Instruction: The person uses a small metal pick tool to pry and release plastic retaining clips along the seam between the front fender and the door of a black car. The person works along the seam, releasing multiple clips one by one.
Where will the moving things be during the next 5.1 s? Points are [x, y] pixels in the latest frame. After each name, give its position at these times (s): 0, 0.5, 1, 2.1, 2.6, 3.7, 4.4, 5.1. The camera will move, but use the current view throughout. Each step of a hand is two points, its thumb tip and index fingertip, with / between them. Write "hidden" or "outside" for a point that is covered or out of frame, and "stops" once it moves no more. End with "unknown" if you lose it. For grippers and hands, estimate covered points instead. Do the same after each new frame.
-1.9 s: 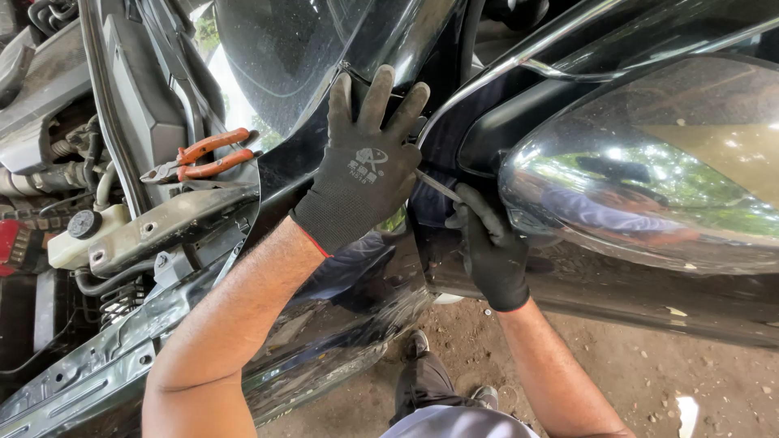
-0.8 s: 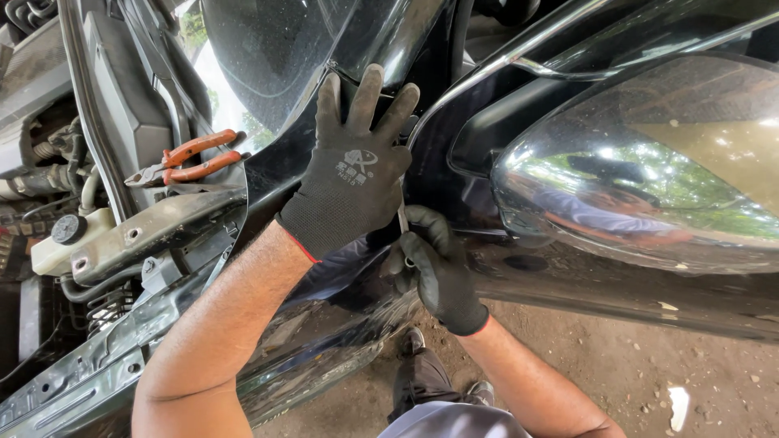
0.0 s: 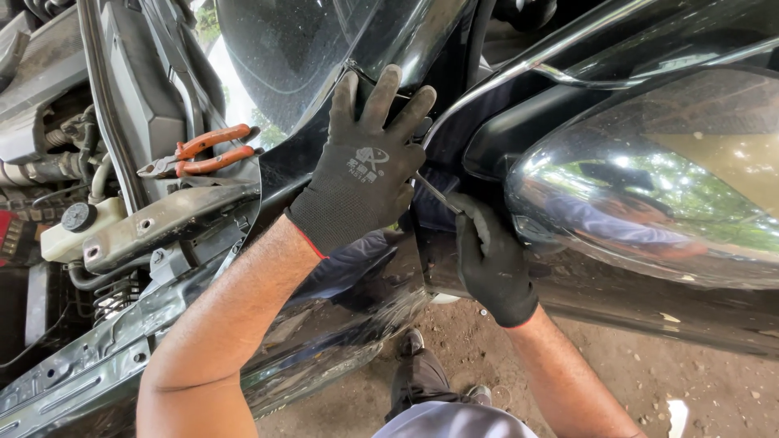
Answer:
small metal wrench: [441, 197] [441, 197] [437, 198] [421, 218] [437, 199] [428, 197] [430, 194] [433, 207]
right hand: [461, 220]/[452, 196] [460, 218]/[450, 196] [453, 216]/[447, 195] [432, 229]/[413, 213] [451, 222]/[447, 195] [439, 228]/[439, 195] [442, 224]/[432, 194] [444, 219]/[429, 200]

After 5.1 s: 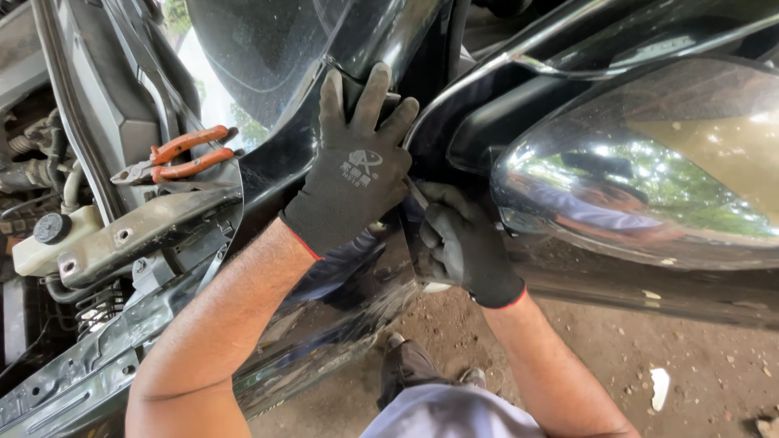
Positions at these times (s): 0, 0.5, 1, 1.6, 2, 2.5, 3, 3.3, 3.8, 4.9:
small metal wrench: [420, 198] [424, 201] [420, 205] [424, 196] [432, 200] [429, 211] [423, 213] stops
left hand: [406, 187]/[389, 172] [406, 179]/[394, 162] [389, 177]/[385, 162] [380, 177]/[385, 170] [392, 180]/[388, 170] [400, 187]/[380, 172] [397, 178]/[382, 163] [403, 183]/[382, 165] [401, 200]/[389, 171] [401, 190]/[383, 168]
right hand: [432, 210]/[415, 191] [445, 254]/[439, 208] [424, 221]/[436, 209] [443, 204]/[449, 201] [455, 201]/[444, 221] [457, 227]/[437, 249] [442, 241]/[456, 247] [448, 239]/[450, 260] [452, 244]/[436, 275] [436, 240]/[439, 235]

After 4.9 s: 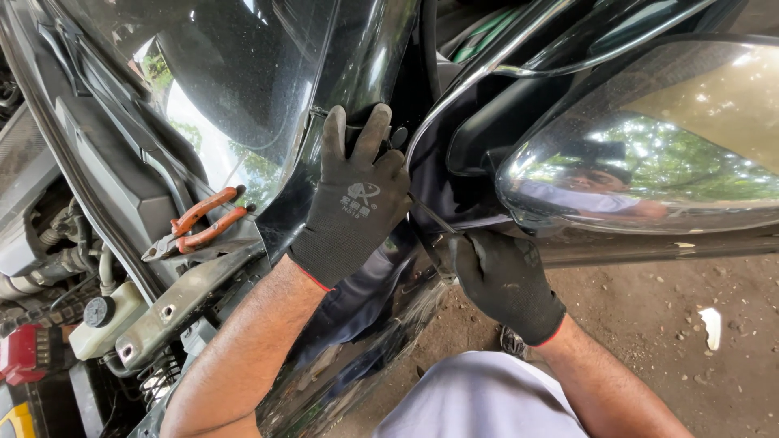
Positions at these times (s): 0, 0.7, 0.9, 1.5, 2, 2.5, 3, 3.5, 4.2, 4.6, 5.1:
small metal wrench: [439, 221] [432, 222] [431, 223] [436, 218] [435, 219] [439, 216] [427, 226] [426, 208] stops
left hand: [409, 198]/[385, 180] [405, 195]/[380, 188] [407, 200]/[384, 185] [407, 203]/[387, 177] [406, 201]/[387, 180] [400, 194]/[383, 186] [406, 201]/[385, 182] [410, 211]/[391, 173] [398, 192]/[383, 188] [390, 193]/[385, 184] [404, 196]/[379, 188]
right hand: [456, 242]/[457, 235] [459, 236]/[451, 272] [454, 245]/[428, 265] [459, 239]/[452, 219] [455, 240]/[448, 219] [457, 237]/[446, 231] [452, 250]/[424, 244] [440, 223]/[434, 215] [429, 226]/[432, 207] [418, 218]/[423, 204] [431, 216]/[422, 221]

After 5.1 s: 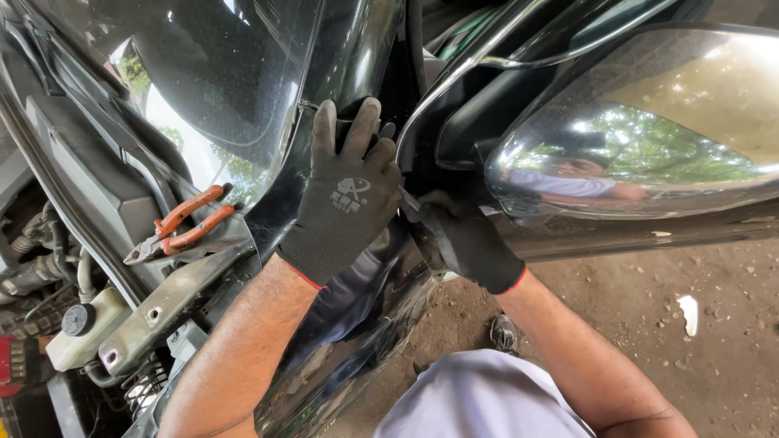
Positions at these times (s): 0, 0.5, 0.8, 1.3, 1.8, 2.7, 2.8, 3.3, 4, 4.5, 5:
small metal wrench: [413, 203] [416, 199] [413, 200] [410, 194] [406, 196] [422, 199] [422, 197] [420, 191] [416, 201] [414, 188] [387, 192]
left hand: [396, 190]/[371, 184] [401, 203]/[383, 165] [401, 197]/[384, 162] [393, 186]/[376, 180] [394, 184]/[381, 171] [414, 200]/[392, 163] [412, 202]/[392, 166] [409, 196]/[392, 166] [409, 188]/[386, 176] [385, 178]/[407, 133] [361, 192]/[382, 164]
right hand: [423, 210]/[414, 216] [429, 216]/[425, 193] [422, 222]/[422, 197] [427, 221]/[426, 195] [429, 224]/[419, 192] [426, 217]/[425, 193] [430, 214]/[420, 189] [430, 212]/[428, 188] [427, 226]/[424, 210] [413, 191]/[411, 166] [399, 199]/[396, 172]

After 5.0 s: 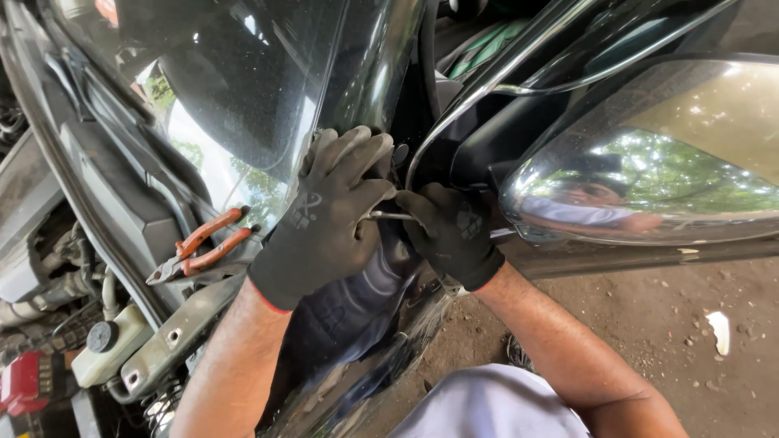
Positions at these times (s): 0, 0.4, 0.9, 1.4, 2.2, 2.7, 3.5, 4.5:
small metal wrench: [396, 215] [396, 222] [398, 228] [389, 234] [389, 237] [386, 236] [380, 234] [395, 217]
left hand: [369, 219]/[390, 190] [375, 219]/[393, 165] [378, 190]/[372, 149] [300, 170]/[323, 117] [395, 174]/[313, 85] [386, 154]/[304, 135] [385, 149]/[295, 125] [397, 138]/[316, 124]
right hand: [407, 221]/[404, 196] [404, 226]/[395, 194] [410, 228]/[398, 193] [414, 214]/[400, 194] [406, 214]/[401, 193] [404, 218]/[391, 195] [401, 218]/[388, 196] [408, 213]/[400, 182]

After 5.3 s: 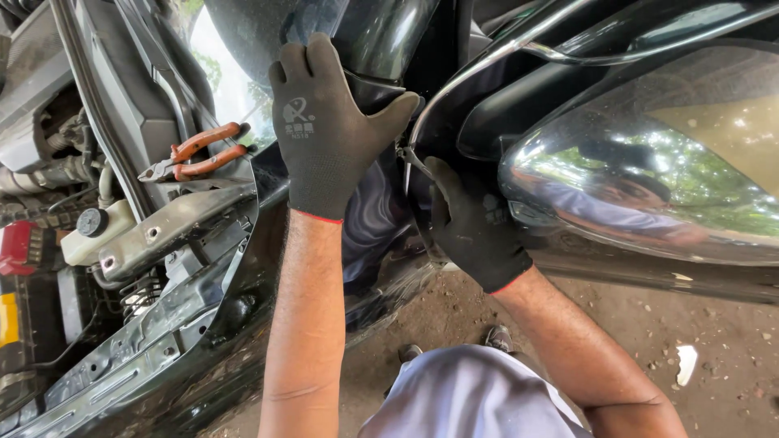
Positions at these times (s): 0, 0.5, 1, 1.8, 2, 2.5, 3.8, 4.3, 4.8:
left hand: [416, 97]/[329, 48] [417, 98]/[329, 54] [417, 99]/[324, 54] [419, 102]/[319, 47] [419, 99]/[326, 54] [414, 98]/[323, 51] [419, 97]/[315, 39] [416, 100]/[316, 41] [414, 101]/[314, 45]
right hand: [439, 198]/[427, 163] [434, 207]/[420, 165] [435, 211]/[422, 164] [428, 186]/[420, 179] [423, 187]/[417, 181] [431, 199]/[426, 172] [417, 180]/[411, 188] [422, 183]/[419, 166] [417, 192]/[418, 175]

